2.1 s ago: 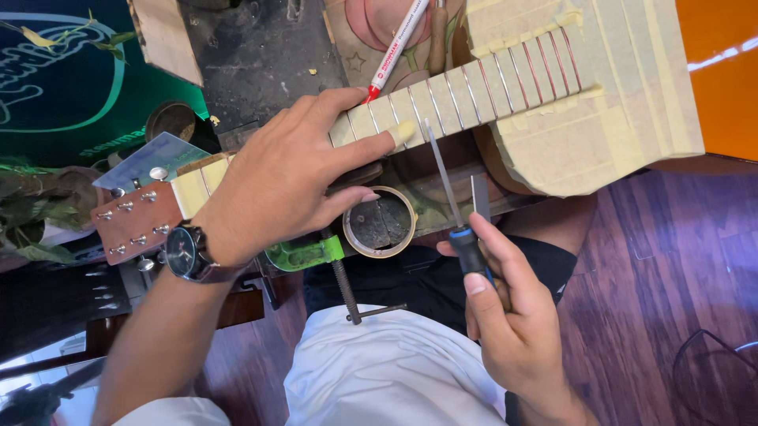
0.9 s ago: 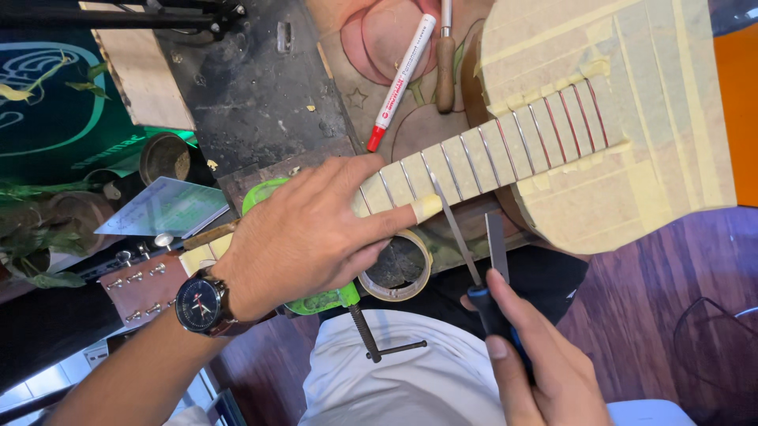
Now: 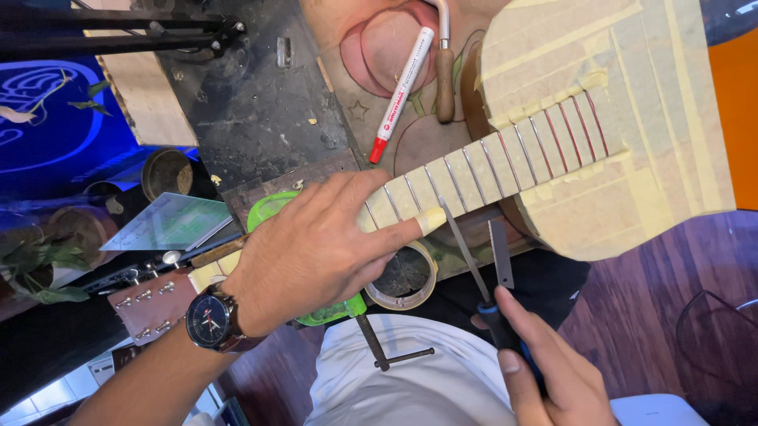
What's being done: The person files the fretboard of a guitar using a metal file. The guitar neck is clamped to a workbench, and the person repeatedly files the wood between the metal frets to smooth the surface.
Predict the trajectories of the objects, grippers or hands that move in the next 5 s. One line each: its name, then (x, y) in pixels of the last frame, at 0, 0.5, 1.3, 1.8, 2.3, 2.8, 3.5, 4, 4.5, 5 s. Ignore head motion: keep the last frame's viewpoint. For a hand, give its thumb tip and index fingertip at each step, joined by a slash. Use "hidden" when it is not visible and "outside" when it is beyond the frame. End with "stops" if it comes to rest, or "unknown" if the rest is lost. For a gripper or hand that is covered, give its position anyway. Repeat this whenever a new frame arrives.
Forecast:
metal file with black and blue handle: (483, 290) (475, 270) (469, 269) (479, 292) (480, 284) (477, 284) (479, 296) (480, 293) (473, 260) (470, 267)
right hand: (507, 348)/(498, 285) (503, 332)/(491, 266) (497, 343)/(488, 280) (494, 348)/(485, 296) (503, 346)/(494, 284) (498, 340)/(492, 281) (500, 357)/(497, 299) (500, 349)/(496, 294) (495, 329)/(494, 265) (495, 334)/(493, 269)

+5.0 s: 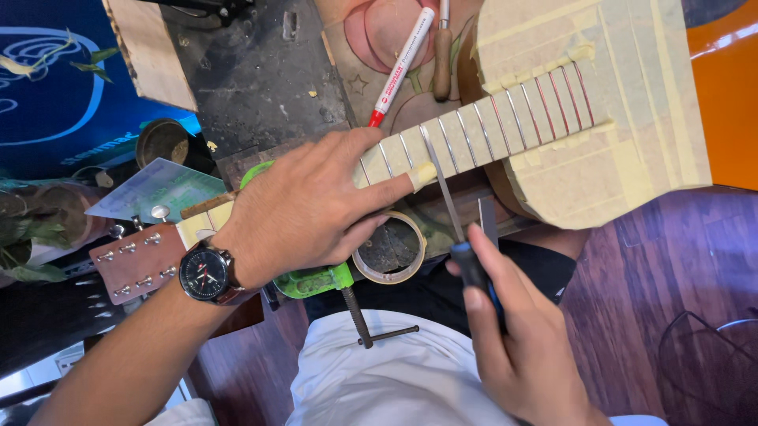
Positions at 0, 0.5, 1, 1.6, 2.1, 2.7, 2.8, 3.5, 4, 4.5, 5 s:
metal file with black and blue handle: (457, 228) (462, 233) (462, 223) (462, 254) (454, 229) (438, 186) (456, 234) (449, 217) (457, 234) (454, 221) (440, 193)
left hand: (379, 213)/(408, 177) (374, 219)/(402, 164) (373, 223)/(397, 164) (373, 220)/(404, 172) (373, 223)/(401, 170) (372, 224)/(401, 167) (371, 224)/(403, 170) (374, 224)/(406, 168) (375, 225)/(407, 168) (375, 224)/(406, 170) (372, 224)/(404, 182)
right hand: (479, 294)/(479, 231) (484, 298)/(482, 231) (484, 292)/(480, 230) (464, 313)/(464, 259) (460, 285)/(448, 227) (444, 258)/(448, 195) (458, 294)/(466, 236) (460, 276)/(465, 218) (468, 293)/(474, 232) (456, 287)/(454, 225) (451, 268)/(443, 207)

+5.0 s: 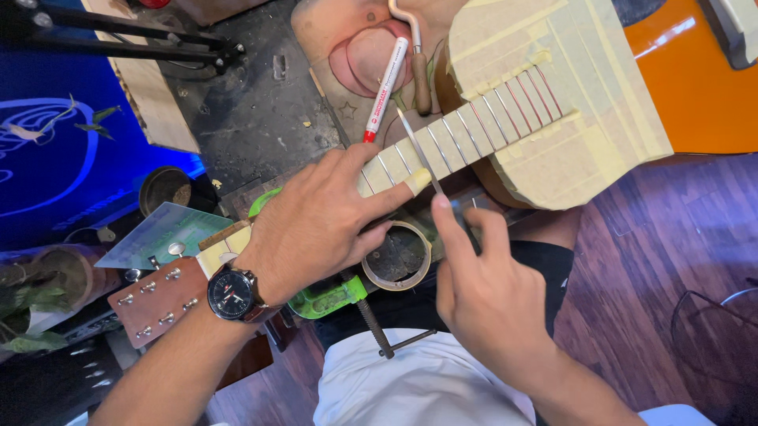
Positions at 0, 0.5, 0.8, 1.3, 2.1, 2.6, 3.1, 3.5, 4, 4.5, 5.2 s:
metal file with black and blue handle: (439, 194) (439, 181) (469, 236) (460, 234) (463, 233) (484, 204) (463, 222) (469, 241) (467, 214) (455, 203) (508, 226)
left hand: (381, 230)/(407, 186) (385, 227)/(413, 184) (384, 224)/(409, 185) (384, 225)/(408, 182) (385, 225)/(408, 184) (386, 226)/(418, 192) (386, 223)/(411, 189) (385, 220)/(411, 185) (392, 225)/(413, 188) (393, 223)/(418, 184) (393, 228)/(388, 222)
right hand: (459, 263)/(445, 205) (456, 252)/(452, 197) (479, 301)/(479, 242) (475, 291)/(475, 235) (484, 290)/(481, 234) (506, 263)/(505, 206) (490, 272)/(477, 231) (492, 284)/(482, 240) (496, 266)/(487, 218) (479, 251)/(468, 203) (532, 281)/(525, 229)

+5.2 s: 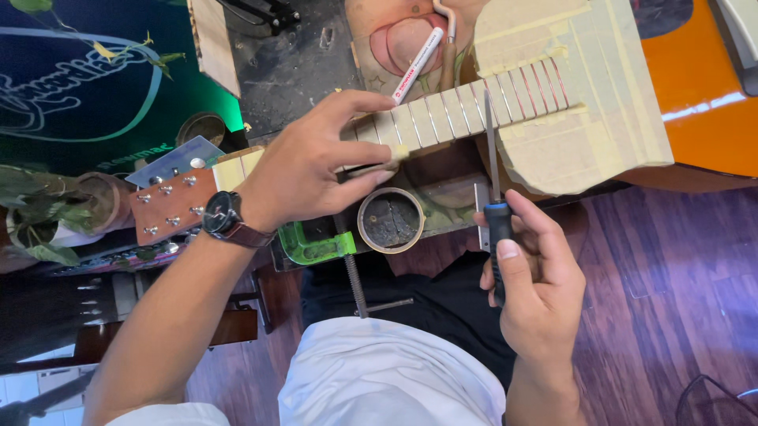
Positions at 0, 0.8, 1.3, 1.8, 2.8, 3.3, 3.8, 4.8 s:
metal file with black and blue handle: (495, 189) (429, 202) (404, 212) (400, 198) (393, 162) (410, 212) (409, 211) (396, 171)
left hand: (388, 170)/(384, 164) (328, 178)/(331, 150) (344, 185)/(358, 152) (349, 185)/(362, 153) stops
right hand: (508, 243)/(511, 196) (442, 267)/(452, 213) (419, 270)/(422, 220) (410, 252)/(409, 201) (411, 219)/(412, 173) (426, 261)/(426, 212) (426, 264)/(428, 213) (416, 226)/(414, 178)

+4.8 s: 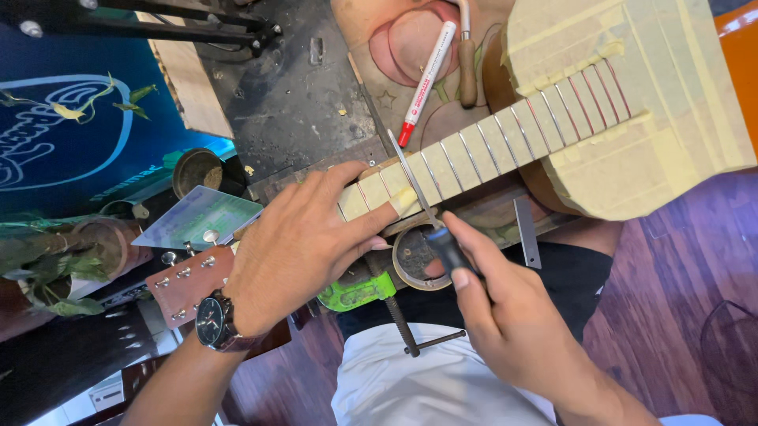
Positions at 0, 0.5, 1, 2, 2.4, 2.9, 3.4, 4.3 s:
metal file with black and blue handle: (430, 217) (436, 225) (429, 216) (441, 248) (440, 246) (449, 268) (441, 251) (452, 267)
left hand: (385, 240)/(389, 208) (383, 243)/(395, 220) (369, 234)/(403, 215) (366, 234)/(403, 216) (370, 235)/(402, 218) (358, 233)/(402, 217) (366, 233)/(399, 217) (370, 234)/(399, 212)
right hand: (465, 281)/(451, 220) (463, 287)/(456, 226) (460, 288)/(455, 232) (465, 306)/(463, 251) (468, 309)/(464, 254) (468, 326)/(464, 274) (466, 317)/(462, 261) (478, 326)/(468, 265)

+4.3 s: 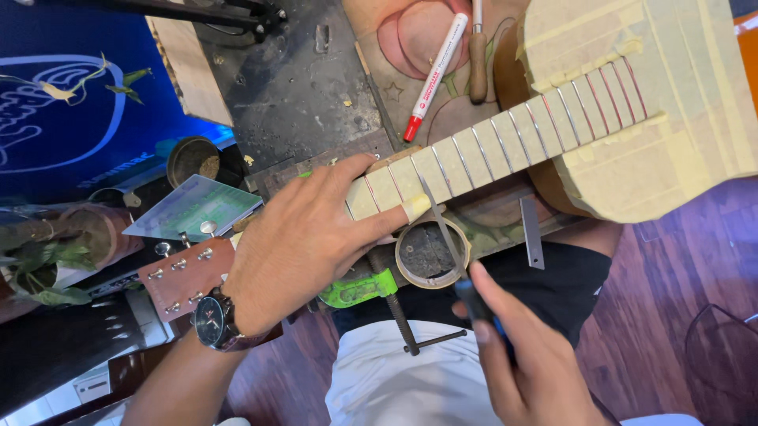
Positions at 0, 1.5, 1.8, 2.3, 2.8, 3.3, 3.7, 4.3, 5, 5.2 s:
metal file with black and blue handle: (458, 264) (436, 214) (455, 259) (442, 227) (439, 217) (439, 216) (445, 240) (464, 283) (428, 190) (453, 255)
left hand: (375, 229)/(406, 207) (374, 226)/(407, 209) (373, 224)/(405, 206) (390, 232)/(402, 206) (374, 227)/(412, 208) (373, 227)/(406, 210) (364, 228)/(407, 211) (358, 223)/(402, 207) (382, 228)/(390, 204) (383, 229)/(393, 202)
right hand: (484, 324)/(474, 263) (461, 288)/(457, 228) (471, 321)/(466, 259) (462, 291)/(455, 231) (471, 280)/(464, 224) (472, 282)/(465, 226) (470, 301)/(468, 244) (473, 347)/(476, 295) (439, 269)/(443, 204) (455, 321)/(465, 255)

